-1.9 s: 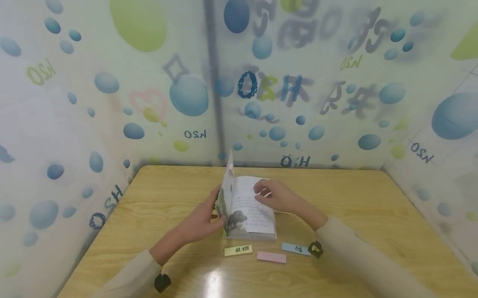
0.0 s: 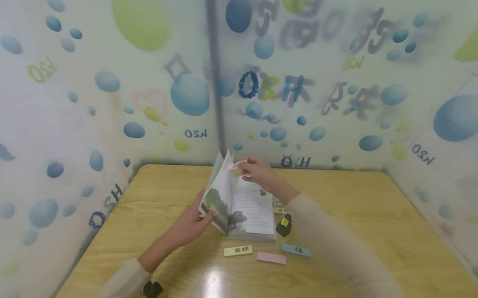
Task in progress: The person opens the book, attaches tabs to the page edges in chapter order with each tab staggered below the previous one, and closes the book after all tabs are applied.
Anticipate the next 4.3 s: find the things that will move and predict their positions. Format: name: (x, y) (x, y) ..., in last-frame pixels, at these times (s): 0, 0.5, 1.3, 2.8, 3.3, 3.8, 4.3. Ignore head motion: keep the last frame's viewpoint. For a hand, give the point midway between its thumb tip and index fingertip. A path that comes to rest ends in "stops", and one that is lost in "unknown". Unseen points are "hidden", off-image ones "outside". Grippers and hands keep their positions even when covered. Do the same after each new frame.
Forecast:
pink sticky tab with writing: (238, 165) (243, 164) (240, 159) (276, 192) (276, 194) (278, 197) (279, 193)
left hand: (209, 199) (213, 201) (202, 198) (260, 189) (263, 193) (262, 192) (262, 196)
right hand: (235, 166) (240, 167) (234, 161) (274, 190) (273, 193) (275, 194) (284, 187)

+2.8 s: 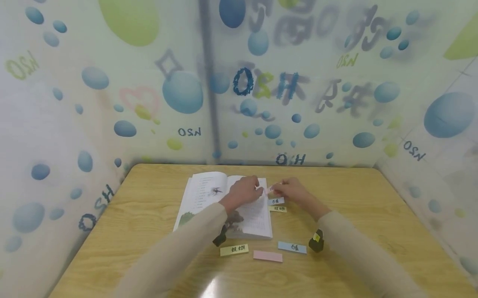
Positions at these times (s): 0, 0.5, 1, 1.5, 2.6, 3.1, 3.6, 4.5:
green paperback book: (225, 205) (225, 205) (225, 205) (225, 205) (224, 206) (228, 204) (244, 205) (250, 205)
left hand: (256, 188) (258, 191) (258, 190) (257, 194) (193, 221) (193, 205) (228, 203) (244, 220)
right hand: (270, 189) (268, 191) (270, 192) (280, 185) (245, 230) (250, 229) (251, 229) (289, 226)

